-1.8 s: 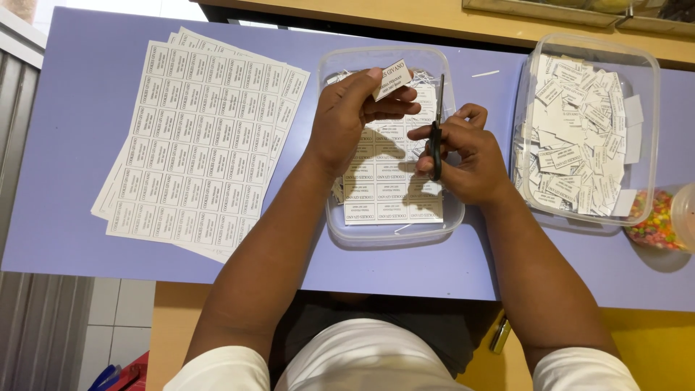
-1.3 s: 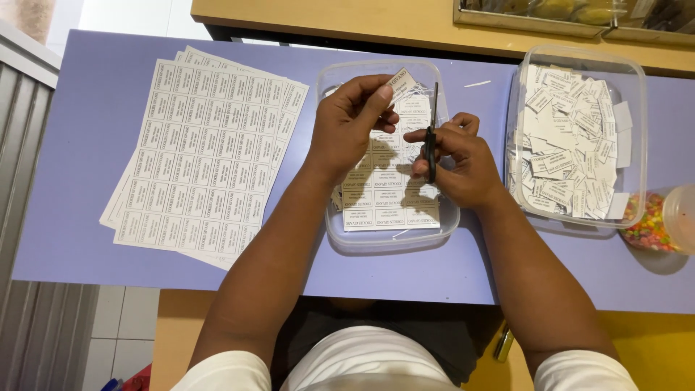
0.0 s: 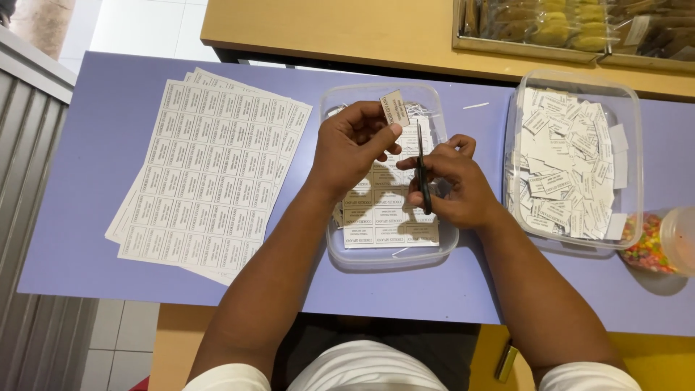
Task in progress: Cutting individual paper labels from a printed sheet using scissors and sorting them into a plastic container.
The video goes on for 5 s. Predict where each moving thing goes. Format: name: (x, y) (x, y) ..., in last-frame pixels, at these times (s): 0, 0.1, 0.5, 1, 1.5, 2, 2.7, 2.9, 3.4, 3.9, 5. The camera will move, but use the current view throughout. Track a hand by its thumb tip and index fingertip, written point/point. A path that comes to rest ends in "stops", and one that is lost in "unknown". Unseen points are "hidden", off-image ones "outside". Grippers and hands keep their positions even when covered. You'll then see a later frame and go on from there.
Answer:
black-handled scissors: (421, 172) (421, 171) (420, 173) (419, 169) (419, 170) (420, 170) (427, 160) (433, 157) (415, 154) (459, 143) (448, 153)
small printed paper label: (394, 110) (391, 110) (393, 109) (402, 118) (404, 120) (405, 119) (404, 117) (397, 103) (613, 155) hidden hidden
left hand: (399, 127)/(394, 120) (399, 124)/(395, 121) (399, 122)/(395, 131) (407, 131)/(402, 139) (411, 133)/(407, 139) (412, 134)/(407, 139) (409, 128)/(404, 137) (405, 117)/(405, 124) (583, 165)/(571, 169) (425, 142)/(433, 135) (407, 132)/(412, 115)
right hand: (404, 199)/(403, 168) (405, 198)/(404, 169) (405, 204)/(401, 173) (407, 205)/(405, 187) (406, 206)/(404, 182) (405, 206)/(404, 179) (410, 190)/(410, 163) (413, 187)/(410, 157) (407, 183)/(406, 163) (444, 166)/(435, 142) (426, 178)/(424, 166)

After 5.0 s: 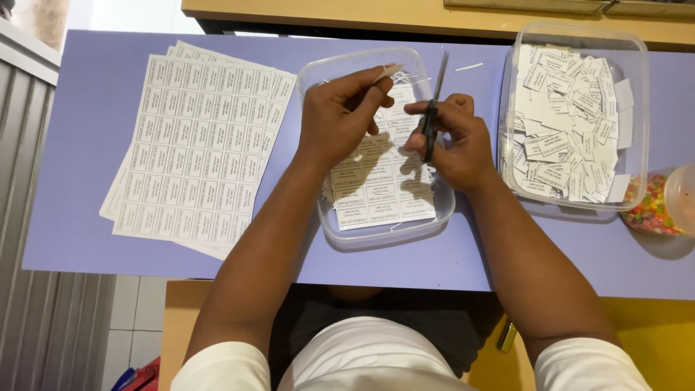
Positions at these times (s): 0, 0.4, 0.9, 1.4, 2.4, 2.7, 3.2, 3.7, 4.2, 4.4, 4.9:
black-handled scissors: (432, 112) (420, 118) (416, 122) (416, 122) (410, 127) (407, 132) stops
small printed paper label: (388, 73) (384, 92) (381, 91) (381, 86) (380, 74) (388, 76) (388, 81) stops
left hand: (387, 90)/(392, 71) (371, 96)/(386, 64) (388, 99)/(377, 65) (383, 98)/(384, 60) (383, 88)/(382, 82) (391, 84)/(393, 88) (390, 87)/(391, 93) (391, 89)/(392, 97) stops
right hand: (409, 138)/(409, 128) (399, 147)/(401, 117) (397, 150)/(400, 121) (399, 151)/(397, 118) (392, 158)/(390, 122) (388, 168)/(391, 145) (391, 172)/(395, 155) stops

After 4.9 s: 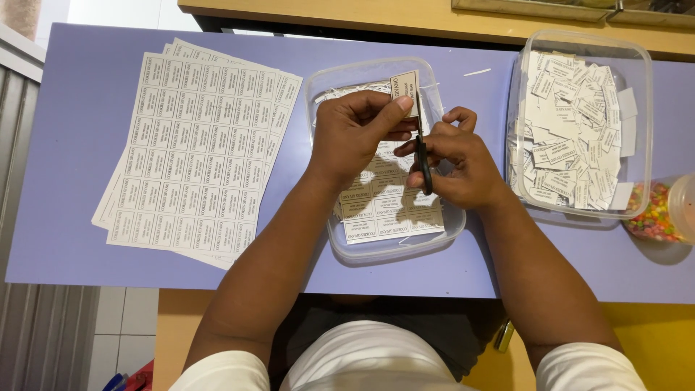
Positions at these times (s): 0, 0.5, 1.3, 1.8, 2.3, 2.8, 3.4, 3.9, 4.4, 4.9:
small printed paper label: (404, 93) (408, 98) (410, 101) (411, 106) (413, 110) (412, 109) (397, 94) (392, 110) (400, 113) (400, 113)
left hand: (409, 99)/(406, 109) (411, 104)/(408, 115) (411, 109)/(410, 116) (412, 113)/(407, 121) (412, 116)/(408, 123) (411, 116)/(408, 120) (401, 104)/(402, 94) (403, 106)/(402, 108) (411, 110)/(407, 116) (411, 110)/(408, 116)
right hand: (402, 183)/(410, 166) (402, 184)/(411, 168) (403, 184)/(412, 170) (405, 184)/(412, 172) (404, 183)/(412, 171) (404, 182)/(413, 169) (402, 181)/(407, 161) (404, 194)/(403, 167) (411, 194)/(412, 175) (410, 193)/(412, 175)

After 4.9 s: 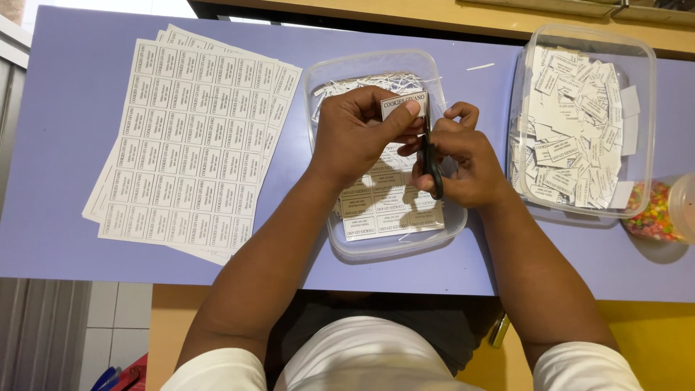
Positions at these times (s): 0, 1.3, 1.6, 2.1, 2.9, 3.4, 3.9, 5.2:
black-handled scissors: (427, 148) (429, 143) (429, 143) (428, 142) (464, 160) (482, 140) (445, 150) (438, 140)
small printed paper label: (404, 106) (394, 109) (393, 104) (367, 91) (414, 130) (400, 139) hidden (409, 91)
left hand: (416, 104)/(412, 110) (416, 104)/(406, 101) (415, 102)/(407, 99) (391, 92)/(405, 110) (424, 149)/(395, 178) (434, 148)/(424, 162) (419, 178)/(400, 186) (415, 102)/(415, 107)
right hand: (413, 189)/(414, 171) (406, 181)/(416, 168) (406, 180)/(415, 164) (407, 178)/(411, 153) (421, 197)/(433, 130) (433, 178)/(446, 124) (408, 166)/(426, 129) (420, 180)/(414, 143)

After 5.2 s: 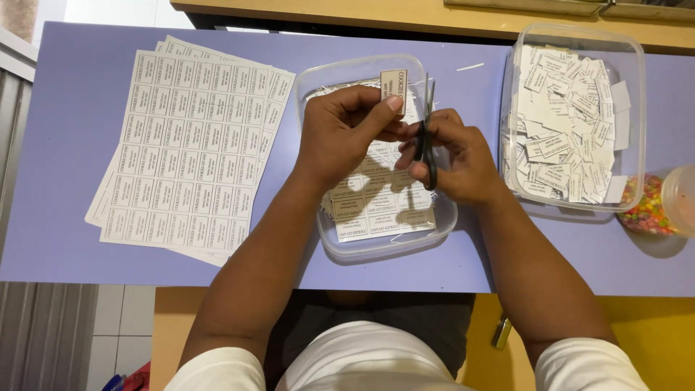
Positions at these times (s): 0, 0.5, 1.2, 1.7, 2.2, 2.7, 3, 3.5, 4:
black-handled scissors: (425, 138) (418, 148) (418, 147) (418, 147) (421, 148) (424, 147) (423, 144) (439, 128) (446, 124)
small printed paper label: (393, 91) (401, 94) (401, 95) (401, 97) (405, 103) (410, 110) (411, 112) (390, 105) (392, 135)
left hand: (399, 101)/(401, 106) (404, 103)/(407, 111) (406, 104)/(409, 114) (407, 108)/(408, 118) (410, 113)/(409, 124) (412, 119)/(411, 128) (413, 120)/(411, 127) (400, 115)/(398, 117) (395, 145)/(389, 142)
right hand: (407, 177)/(403, 142) (404, 190)/(401, 169) (402, 189)/(404, 169) (400, 188)/(403, 167) (402, 188)/(404, 166) (401, 188)/(405, 167) (400, 185)/(406, 167) (416, 172)/(412, 137) (411, 143)/(431, 116)

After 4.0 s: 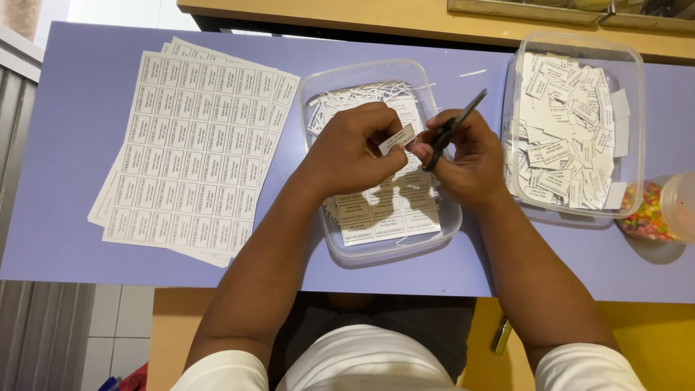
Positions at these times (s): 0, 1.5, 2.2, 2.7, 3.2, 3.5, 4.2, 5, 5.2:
black-handled scissors: (450, 129) (448, 132) (447, 130) (454, 123) (455, 125) (457, 127) (448, 130) (431, 138) (427, 142)
small printed paper label: (396, 139) (413, 134) (412, 132) (404, 125) (406, 130) (405, 133) (408, 129) (384, 103) (386, 106)
left hand: (399, 149)/(393, 146) (410, 141)/(405, 135) (407, 140)/(402, 139) (403, 132)/(398, 134) (408, 139)/(404, 141) (408, 142)/(405, 142) (409, 133)/(410, 132) (400, 107)/(391, 110) (404, 111)/(392, 110)
right hand: (415, 147)/(434, 121) (414, 146)/(435, 121) (414, 143)/(433, 121) (419, 134)/(440, 115) (420, 134)/(439, 115) (421, 134)/(442, 115) (416, 136)/(434, 118) (404, 171)/(406, 138) (402, 174)/(404, 141)

